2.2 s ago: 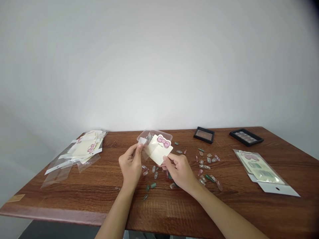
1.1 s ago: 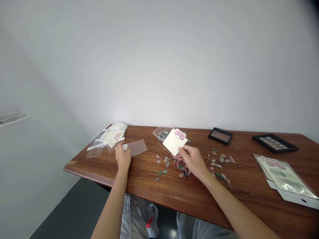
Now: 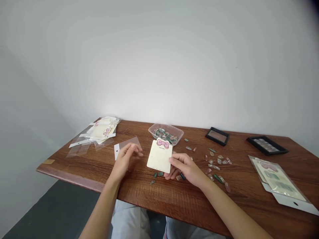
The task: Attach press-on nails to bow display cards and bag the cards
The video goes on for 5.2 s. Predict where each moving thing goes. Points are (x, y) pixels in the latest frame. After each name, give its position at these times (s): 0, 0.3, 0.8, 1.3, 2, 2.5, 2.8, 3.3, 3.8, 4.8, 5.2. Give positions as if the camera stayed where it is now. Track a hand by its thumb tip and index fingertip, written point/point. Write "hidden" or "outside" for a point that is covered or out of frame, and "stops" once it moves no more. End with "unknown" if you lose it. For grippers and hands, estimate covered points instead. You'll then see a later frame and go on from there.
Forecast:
cream display card with pink bow: (160, 155) (161, 161) (139, 146) (140, 160) (137, 159) stops
narrow green press-on nail: (153, 182) (153, 182) (153, 182) (153, 182) (153, 182) (153, 182) (153, 182) (153, 182) (154, 182) (158, 180) (159, 176)
left hand: (135, 145)/(138, 151) (152, 156)/(166, 161) (129, 139)/(143, 134) (131, 150)/(141, 146) (132, 149)/(137, 144) stops
right hand: (168, 157)/(166, 169) (170, 161)/(170, 176) (170, 157)/(170, 163) (175, 156)/(173, 157) (172, 158)/(170, 161) (167, 172)/(167, 170) (166, 173)/(165, 169) (156, 179)/(153, 174) (155, 181)/(157, 183) (159, 178)/(159, 176) (172, 159)/(169, 158)

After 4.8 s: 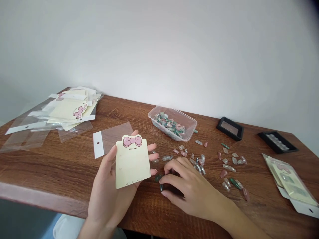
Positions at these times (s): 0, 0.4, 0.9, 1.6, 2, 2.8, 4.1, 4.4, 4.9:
cream display card with pink bow: (133, 161) (131, 163) (131, 162) (131, 162) (131, 162) (132, 161) (132, 161) (133, 162) (161, 179)
wide green press-on nail: (166, 179) (166, 179) (166, 179) (171, 179) (170, 180) (170, 184) (168, 182) (168, 179) (179, 176)
left hand: (123, 147)/(134, 136) (121, 147)/(134, 137) (121, 147)/(133, 137) (122, 148)/(134, 137) (121, 147)/(134, 136) (122, 146)/(134, 136) (122, 146)/(134, 135) (121, 146)/(134, 135) (149, 157)/(162, 149)
right hand: (164, 188)/(163, 185) (184, 162)/(179, 160) (179, 174)/(177, 168) (170, 181)/(170, 180) (170, 187)/(173, 190) (175, 185)/(170, 186) (170, 183)/(169, 182) (172, 180)/(170, 179) (184, 177)/(181, 172)

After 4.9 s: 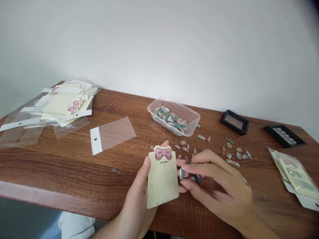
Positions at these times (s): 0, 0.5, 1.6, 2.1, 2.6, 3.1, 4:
cream display card with pink bow: (162, 177) (170, 183) (170, 184) (169, 186) (134, 164) stops
wide green press-on nail: (181, 174) (168, 184) (167, 184) (166, 185) (122, 161) (124, 159) hidden
left hand: (149, 154)/(163, 144) (159, 159)/(171, 146) (160, 159)/(175, 147) (161, 161)/(175, 148) (139, 155)/(126, 132) (137, 151)/(129, 133) (131, 148)/(132, 131)
right hand: (187, 174)/(184, 170) (172, 189)/(171, 182) (171, 186)/(170, 181) (169, 186)/(169, 183) (187, 155)/(184, 152) (162, 174)/(157, 170) (164, 170)/(162, 173)

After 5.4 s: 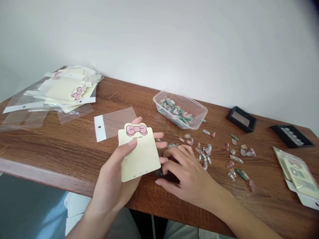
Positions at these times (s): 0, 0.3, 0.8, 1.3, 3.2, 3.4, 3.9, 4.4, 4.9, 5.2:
cream display card with pink bow: (139, 152) (139, 151) (140, 152) (142, 152) (165, 168) (166, 169) (165, 168) (164, 166) (162, 165) (160, 164)
wide green press-on nail: hidden (130, 152) (130, 149) (132, 150) (161, 167) (163, 167) (162, 166) (159, 165) (156, 163) (153, 162)
wide green press-on nail: (159, 173) (159, 173) (160, 173) (166, 165) (165, 183) (166, 184) (164, 184) (160, 180) (158, 177) (154, 175)
left hand: (139, 137)/(136, 122) (135, 136)/(135, 120) (127, 130)/(141, 119) (122, 131)/(140, 120) (148, 146)/(165, 134) (148, 146)/(166, 135) (149, 144)/(166, 134) (146, 141)/(165, 133) (142, 139)/(164, 132) (143, 138)/(169, 138)
right hand: (159, 177)/(167, 175) (164, 175)/(159, 172) (162, 173)/(161, 170) (170, 163)/(168, 162) (170, 186)/(165, 178) (171, 186)/(166, 178) (169, 184)/(164, 180) (159, 213)/(160, 177) (162, 216)/(158, 179) (162, 217)/(154, 176)

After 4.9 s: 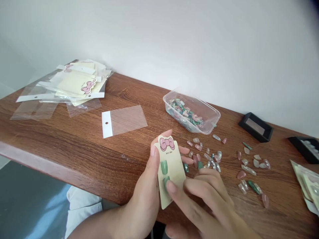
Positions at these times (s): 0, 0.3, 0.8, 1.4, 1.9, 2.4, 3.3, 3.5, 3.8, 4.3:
cream display card with pink bow: (170, 170) (169, 168) (168, 171) (166, 174) hidden hidden (130, 152) (131, 152) (132, 152) (133, 152)
wide green press-on nail: (164, 167) (161, 165) (159, 167) (158, 167) hidden hidden (120, 144) stops
wide green press-on nail: (166, 183) (163, 180) (161, 183) (161, 183) hidden hidden (118, 159) (119, 159) (120, 159) (121, 160)
left hand: (151, 140)/(173, 134) (153, 139)/(179, 141) (152, 141)/(165, 134) (151, 143)/(164, 137) unknown
right hand: (169, 227)/(166, 185) (169, 228)/(162, 181) (173, 205)/(161, 178) (179, 202)/(165, 187) (225, 154)/(218, 151) (202, 155)/(196, 155) (201, 157)/(204, 160) (199, 156)/(200, 159) (193, 159)/(190, 161) (180, 177)/(180, 173)

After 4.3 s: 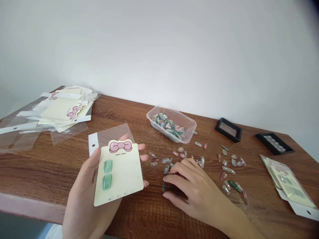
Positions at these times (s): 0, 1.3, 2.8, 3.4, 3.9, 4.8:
cream display card with pink bow: (119, 171) (164, 190) (159, 187) (151, 183) (143, 176) (144, 178)
wide green press-on nail: (108, 166) (157, 186) (152, 182) (141, 177) (133, 174) (135, 175)
wide green press-on nail: (107, 182) (158, 202) (153, 198) (142, 193) (133, 188) (134, 190)
narrow green press-on nail: (164, 187) (167, 190) (157, 181) (147, 176) (139, 173) (140, 175)
left hand: (110, 151)/(125, 139) (155, 162)/(158, 154) (147, 160)/(154, 153) (135, 151)/(145, 147) (127, 147)/(142, 141) (128, 148)/(145, 141)
right hand: (167, 189)/(167, 185) (172, 191)/(170, 187) (165, 214)/(161, 180) (196, 145)/(189, 143) (170, 122)/(171, 121) (167, 122)/(169, 117)

